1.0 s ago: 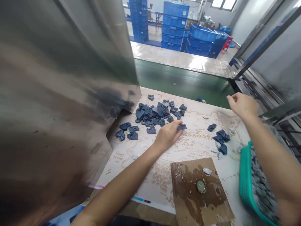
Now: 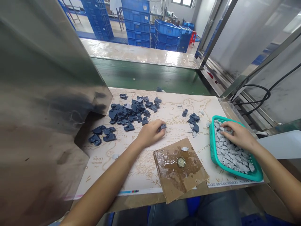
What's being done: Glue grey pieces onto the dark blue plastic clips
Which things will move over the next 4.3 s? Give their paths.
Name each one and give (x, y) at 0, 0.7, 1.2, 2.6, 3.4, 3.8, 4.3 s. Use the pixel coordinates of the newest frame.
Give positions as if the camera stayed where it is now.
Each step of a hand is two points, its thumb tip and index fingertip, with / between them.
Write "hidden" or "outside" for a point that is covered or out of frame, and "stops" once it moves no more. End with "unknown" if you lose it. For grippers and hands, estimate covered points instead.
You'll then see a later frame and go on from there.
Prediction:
small grey piece: hidden (190, 144) (171, 155) (174, 125) (167, 128) stops
left hand: (161, 130)/(164, 128) (162, 129)/(163, 130) (163, 127)/(160, 130) (172, 136)/(172, 129) (169, 126)/(164, 139) (169, 127)/(162, 136) (167, 128)/(163, 137)
right hand: (221, 131)/(220, 128) (194, 140)/(198, 149) (176, 156)/(184, 165) (179, 125)/(182, 135) (171, 132)/(169, 133) (171, 133)/(170, 134) (169, 134)/(168, 135)

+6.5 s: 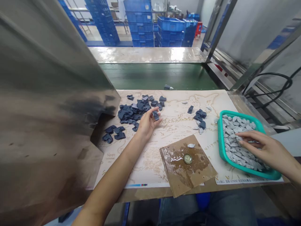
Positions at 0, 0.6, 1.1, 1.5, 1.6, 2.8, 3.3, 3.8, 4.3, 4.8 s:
dark blue plastic clip: (156, 116) (162, 117) (160, 120) (158, 115) (158, 114) (165, 124) (159, 121) (155, 120) (160, 115) (159, 79)
small grey piece: (239, 138) (233, 137) (185, 150) (174, 150) (174, 147) (175, 129) (167, 122) (163, 122) (167, 112) (162, 80)
left hand: (152, 109)/(156, 108) (164, 113)/(163, 112) (166, 116)/(161, 115) (166, 115)/(162, 112) (167, 116)/(162, 112) (175, 133)/(174, 126) (174, 131)/(173, 125) (174, 131)/(173, 125) (173, 123)/(173, 114) (161, 116)/(161, 108)
right hand: (235, 139)/(235, 136) (231, 138)/(228, 130) (192, 155)/(192, 160) (192, 154)/(187, 160) (191, 152)/(187, 156) (191, 133)/(186, 135) (183, 126)/(180, 129) (181, 128)/(177, 129) (177, 114)/(178, 114) (186, 79)/(186, 82)

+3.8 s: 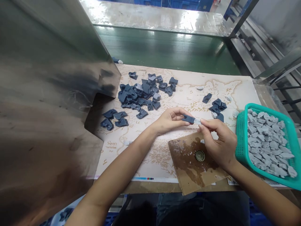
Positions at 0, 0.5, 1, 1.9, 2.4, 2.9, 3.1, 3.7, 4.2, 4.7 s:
dark blue plastic clip: (189, 119) (187, 108) (193, 44) stops
small grey piece: (197, 122) (195, 103) (200, 47) stops
small grey piece: hidden hidden hidden hidden hidden hidden (256, 131) (211, 159) (215, 151) (212, 153)
left hand: (193, 127)/(190, 118) (189, 114)/(189, 103) (173, 104)/(173, 94) (171, 103)/(175, 99) (182, 113)/(185, 109) (183, 116)/(183, 112) (183, 117)/(183, 113) (185, 117)/(185, 112) stops
right hand: (202, 123)/(198, 125) (198, 105)/(199, 105) (208, 57)/(207, 61) (177, 102)/(171, 103) (251, 124)/(246, 122) (255, 135)/(248, 129) (254, 132)/(250, 130) (214, 159)/(209, 158) (215, 152)/(210, 152) (214, 151)/(210, 151)

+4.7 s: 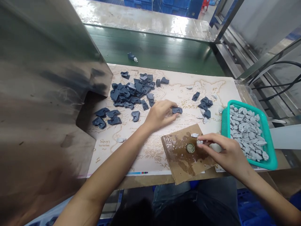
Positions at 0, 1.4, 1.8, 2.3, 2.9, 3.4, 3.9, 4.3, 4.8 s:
dark blue plastic clip: (177, 110) (173, 112) (180, 115) (179, 114) (177, 113) (177, 114) (177, 116) (175, 115) (184, 61)
small grey piece: (200, 143) (186, 146) (202, 131) (193, 111) (189, 118) (186, 119) (185, 120) (181, 118) (189, 62)
left hand: (176, 113)/(177, 108) (176, 114)/(177, 110) (180, 118)/(183, 112) (183, 120)/(178, 114) (183, 123)/(184, 116) (184, 124)/(181, 119) (182, 127)/(181, 120) (183, 125)/(181, 119) (160, 96)/(158, 87)
right hand: (201, 140)/(198, 141) (188, 143)/(195, 151) (208, 130)/(205, 129) (198, 116)/(195, 113) (196, 125)/(191, 125) (193, 125)/(186, 126) (194, 127)/(185, 125) (191, 124)/(182, 124) (194, 70)/(192, 69)

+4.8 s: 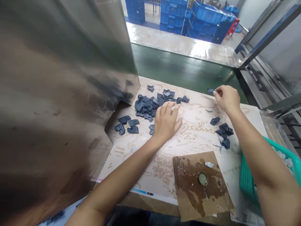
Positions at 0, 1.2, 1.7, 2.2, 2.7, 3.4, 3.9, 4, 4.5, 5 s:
dark blue plastic clip: (210, 91) (163, 87) stops
small grey piece: (215, 93) (166, 89) stops
dark blue plastic clip: hidden (185, 126) (184, 126) (185, 128) (185, 125) (186, 122) (184, 124) (186, 124) (192, 128) (192, 136)
small grey piece: hidden (265, 164) (267, 171) (256, 176) (216, 181) (210, 182) (202, 179) (205, 177) (211, 171) (201, 141)
left hand: (179, 116)/(178, 107) (186, 128)/(189, 121) (185, 129)/(189, 120) (185, 130)/(190, 123) (187, 129)/(191, 118) (190, 128)/(188, 120) (191, 129)/(182, 125) (191, 129)/(187, 125) (194, 133)/(197, 128) (192, 141)/(195, 135)
right hand: (215, 96)/(213, 94) (260, 163)/(262, 163) (268, 172)/(260, 165) (254, 177)/(248, 173) (206, 178)/(207, 182) (208, 180)/(211, 184) (202, 178)/(205, 187) (205, 176)/(207, 183) (215, 172)/(216, 175) (203, 141)/(206, 141)

